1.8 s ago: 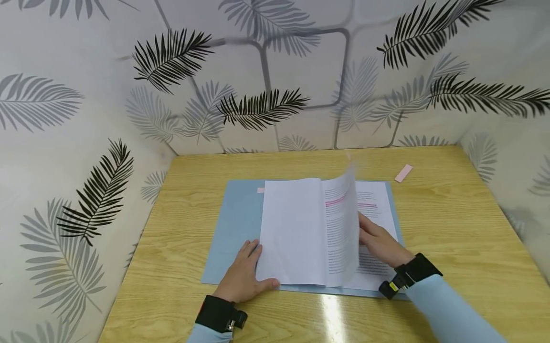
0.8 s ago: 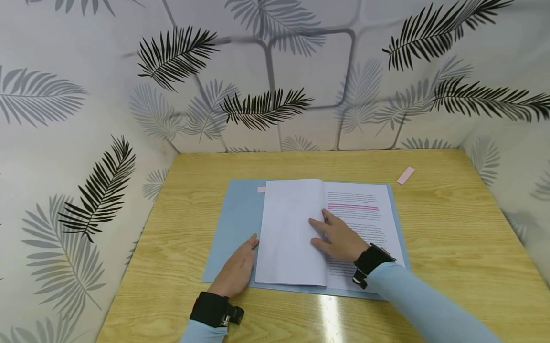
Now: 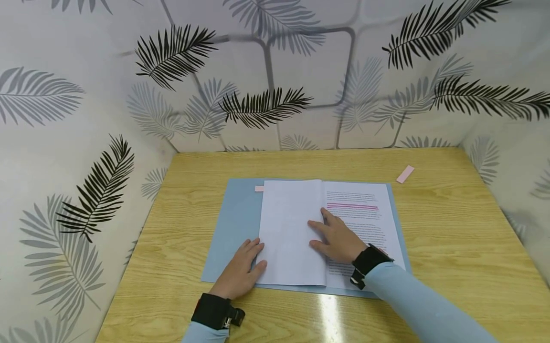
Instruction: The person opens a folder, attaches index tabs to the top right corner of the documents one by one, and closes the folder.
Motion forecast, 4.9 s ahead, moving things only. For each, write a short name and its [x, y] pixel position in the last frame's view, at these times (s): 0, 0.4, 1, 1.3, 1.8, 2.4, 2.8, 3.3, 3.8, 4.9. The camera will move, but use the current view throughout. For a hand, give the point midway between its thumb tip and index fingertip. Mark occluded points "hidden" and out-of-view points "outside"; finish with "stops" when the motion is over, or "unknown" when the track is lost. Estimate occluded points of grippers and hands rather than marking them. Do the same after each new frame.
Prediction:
pad of pink index tabs: [406, 174] [406, 174] [406, 174] [406, 174] [406, 174] [405, 174] [406, 173] [407, 176] [410, 185] [324, 243]
right hand: [308, 227] [308, 225] [317, 223] [345, 214] [400, 183] [401, 175] [399, 173] [400, 176] [406, 180] [331, 232]

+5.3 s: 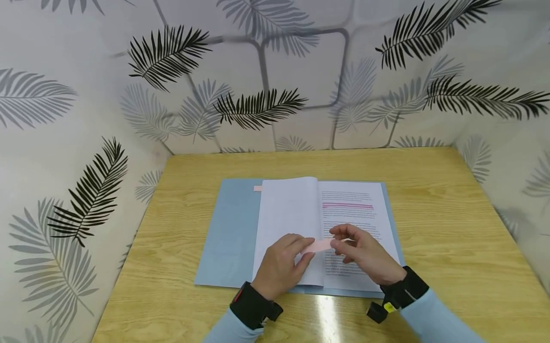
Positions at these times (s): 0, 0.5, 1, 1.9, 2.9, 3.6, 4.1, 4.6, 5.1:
pad of pink index tabs: [318, 246] [320, 246] [320, 246] [319, 247] [321, 238] [321, 232] [320, 230] [322, 227] [327, 224]
right hand: [326, 233] [325, 236] [324, 238] [322, 238] [322, 230] [320, 228] [317, 228] [320, 226] [326, 222]

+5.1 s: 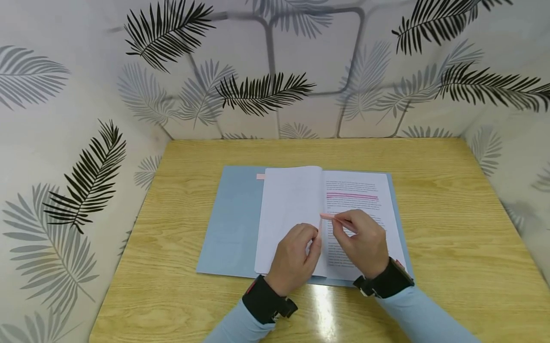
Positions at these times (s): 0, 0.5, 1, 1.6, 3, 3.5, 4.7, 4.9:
pad of pink index tabs: [335, 218] [379, 200] [431, 167] [412, 162] hidden [408, 166] stops
left hand: [317, 235] [315, 237] [316, 236] [315, 236] [308, 236] [307, 230] [315, 216] [315, 218]
right hand: [333, 215] [373, 194] [421, 162] [405, 158] unknown

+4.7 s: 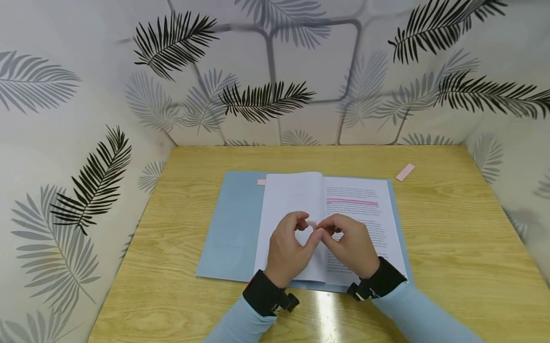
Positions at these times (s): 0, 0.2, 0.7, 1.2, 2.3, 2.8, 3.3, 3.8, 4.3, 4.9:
single pink index tab: [313, 225] [313, 230] [314, 230] [318, 229] [380, 190] [377, 186] stops
left hand: [314, 220] [314, 222] [313, 226] [314, 227] [312, 223] [291, 208] [298, 207] [304, 202] [339, 211] [340, 218]
right hand: [316, 226] [317, 228] [319, 227] [320, 225] [370, 186] [365, 182] [365, 183] [370, 184] stops

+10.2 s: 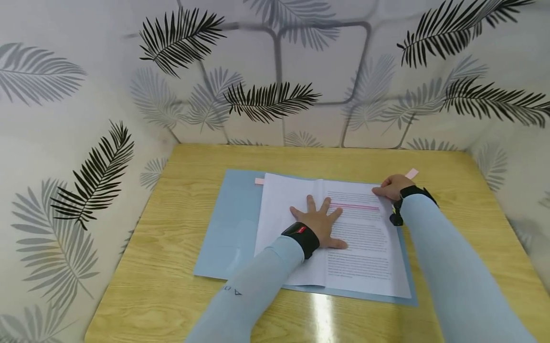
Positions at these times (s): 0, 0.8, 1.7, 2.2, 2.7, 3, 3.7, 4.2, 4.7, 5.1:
single pink index tab: [376, 191] [376, 191] [375, 191] [376, 191] [375, 191] [375, 191] [388, 192] stops
right hand: [372, 190] [370, 191] [371, 189] [373, 189] [370, 191] [371, 190] [383, 206] [386, 245] [388, 246] [390, 242]

